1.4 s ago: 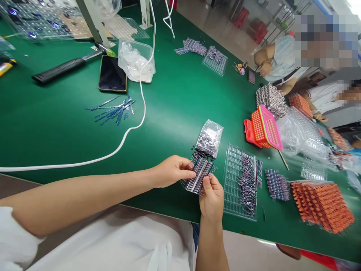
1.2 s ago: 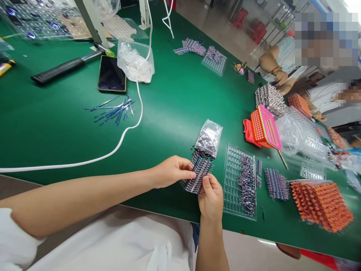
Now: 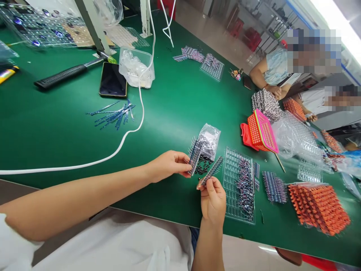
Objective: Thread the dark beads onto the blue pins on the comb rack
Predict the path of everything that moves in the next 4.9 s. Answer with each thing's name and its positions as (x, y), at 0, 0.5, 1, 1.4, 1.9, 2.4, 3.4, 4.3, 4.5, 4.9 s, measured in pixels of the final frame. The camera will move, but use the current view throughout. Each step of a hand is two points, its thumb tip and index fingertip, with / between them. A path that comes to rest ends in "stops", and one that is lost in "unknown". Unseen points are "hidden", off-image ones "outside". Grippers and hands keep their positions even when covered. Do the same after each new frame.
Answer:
comb strip of blue pins: (195, 156) (187, 138) (186, 139) (182, 139) (176, 139) stops
comb strip of blue pins: (210, 172) (205, 174) (206, 173) (204, 172) (209, 171) (198, 180) (190, 184) (183, 185) (182, 187) (181, 183)
left hand: (196, 170)/(193, 169) (188, 150)/(184, 148) (185, 150)/(181, 145) (180, 148)/(179, 144) (188, 155)/(190, 151) (195, 173)/(203, 163) (196, 176)/(193, 172) (196, 169)/(193, 175) (196, 171)/(194, 177) (195, 166)/(192, 172)
right hand: (208, 179)/(206, 180) (204, 187)/(204, 184) (206, 185)/(205, 183) (205, 185)/(202, 183) (208, 186)/(206, 181) (200, 192)/(197, 187) (196, 187)/(195, 187) (218, 192)/(218, 188) (209, 188)/(207, 181) (208, 176)/(203, 165)

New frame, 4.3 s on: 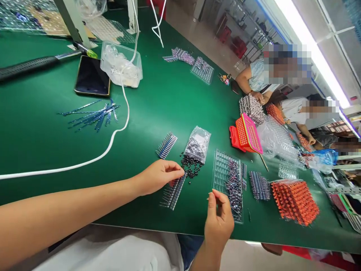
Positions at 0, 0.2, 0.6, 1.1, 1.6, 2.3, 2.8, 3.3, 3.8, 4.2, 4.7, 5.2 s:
comb strip of blue pins: (173, 191) (172, 193) (171, 189) (169, 185) (169, 185) (168, 175) (166, 165) (168, 173) (169, 176) stops
left hand: (187, 174)/(183, 179) (187, 175)/(184, 182) (186, 171)/(183, 177) (184, 168)/(181, 174) (183, 167)/(181, 173) (181, 157)/(178, 162) (175, 145)/(173, 152) (179, 155)/(177, 161) (182, 159)/(179, 164) stops
right hand: (208, 196)/(208, 191) (199, 192)/(197, 185) (198, 180)/(193, 168) (196, 178)/(190, 163) (195, 175)/(190, 160) (193, 175)/(185, 162) (183, 168)/(177, 156) (194, 199)/(187, 189) (194, 182)/(188, 180) (194, 187)/(189, 182) (190, 184)/(185, 177) (195, 185)/(190, 181)

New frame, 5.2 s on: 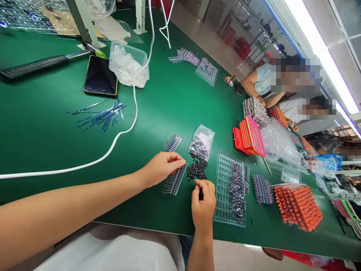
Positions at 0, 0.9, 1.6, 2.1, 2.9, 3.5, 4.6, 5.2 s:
comb strip of blue pins: (175, 179) (175, 179) (175, 179) (174, 180) (194, 203) (188, 194) stops
small dark bead: hidden hidden hidden hidden (203, 189) (201, 182) stops
left hand: (188, 163)/(185, 167) (188, 163)/(185, 167) (187, 163)/(184, 168) (188, 163)/(185, 169) (206, 193)/(205, 197) (196, 185)/(197, 188) (195, 182)/(196, 186) (194, 184)/(195, 190)
right hand: (199, 187)/(194, 182) (197, 188)/(190, 183) (195, 188)/(190, 182) (191, 186)/(188, 180) (207, 192)/(204, 191) (200, 188)/(202, 185) stops

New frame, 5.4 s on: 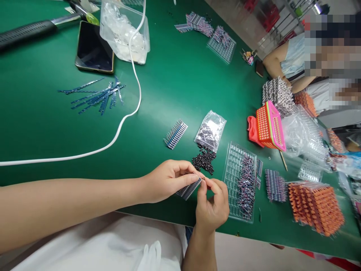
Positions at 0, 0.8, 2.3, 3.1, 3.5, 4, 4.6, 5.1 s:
comb strip of blue pins: (189, 190) (186, 192) (178, 196) (176, 201) (175, 205) (175, 205) (175, 205) (174, 202)
small dark bead: (204, 179) (203, 182) (199, 182) (198, 187) (197, 191) (196, 190) stops
left hand: (200, 178)/(201, 182) (198, 181)/(199, 186) (196, 180)/(195, 186) (195, 184)/(192, 190) (195, 188)/(192, 195) (194, 189)/(191, 196) (193, 189)/(190, 197) (193, 188)/(189, 194)
right hand: (203, 183)/(204, 181) (204, 185)/(202, 185) (200, 184)/(199, 185) (198, 188)/(198, 187) (196, 191)/(198, 189) (195, 191)/(198, 189) (194, 191)/(197, 190) (194, 188)/(197, 188)

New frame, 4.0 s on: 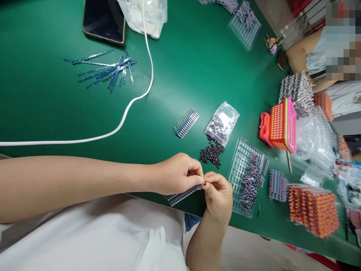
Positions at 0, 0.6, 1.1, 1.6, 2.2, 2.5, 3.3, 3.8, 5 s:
comb strip of blue pins: (183, 195) (183, 195) (182, 192) (186, 193) (190, 186) (197, 183) (195, 180) (194, 178) (191, 169)
small dark bead: (205, 183) (203, 184) (202, 182) (208, 178) (208, 175) (210, 176) hidden hidden hidden
left hand: (203, 181)/(199, 188) (202, 182)/(198, 189) (202, 180)/(197, 186) (208, 177)/(206, 181) (207, 178)/(209, 173) (208, 177)/(205, 181) (212, 173)/(202, 176) (211, 170)/(202, 172) (206, 158)/(200, 162)
right hand: (204, 184)/(207, 182) (202, 184)/(205, 183) (202, 181)/(205, 181) (213, 179)/(209, 177) (210, 178)/(209, 177) (213, 179)/(211, 179) (272, 177)/(268, 175) (265, 167)/(263, 165) (214, 170)/(211, 166)

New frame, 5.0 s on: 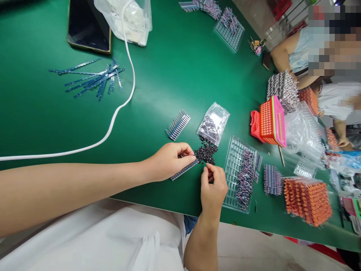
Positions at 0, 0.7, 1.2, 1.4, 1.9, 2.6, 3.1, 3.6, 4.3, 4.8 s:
comb strip of blue pins: (184, 169) (185, 171) (193, 183) (194, 184) (197, 182) (192, 183) (198, 182) (197, 182) (194, 180) (194, 182)
small dark bead: hidden (203, 163) (208, 170) (207, 172) (205, 171) (206, 174) (207, 174) (206, 173) (207, 177) (207, 177)
left hand: (198, 158)/(192, 162) (198, 160)/(193, 164) (204, 176)/(201, 177) (205, 177)/(201, 179) (201, 178)/(201, 181) (203, 175)/(202, 176) (201, 180)/(201, 182) (201, 178)/(201, 181) (204, 175)/(201, 176) (204, 175)/(201, 177)
right hand: (208, 169)/(205, 165) (205, 166)/(202, 165) (209, 172)/(208, 174) (209, 174)/(209, 175) (207, 175)/(208, 175) (206, 178)/(208, 175) (206, 178)/(209, 175) (206, 177)/(208, 175) (208, 181)/(206, 180) (208, 181)/(206, 180)

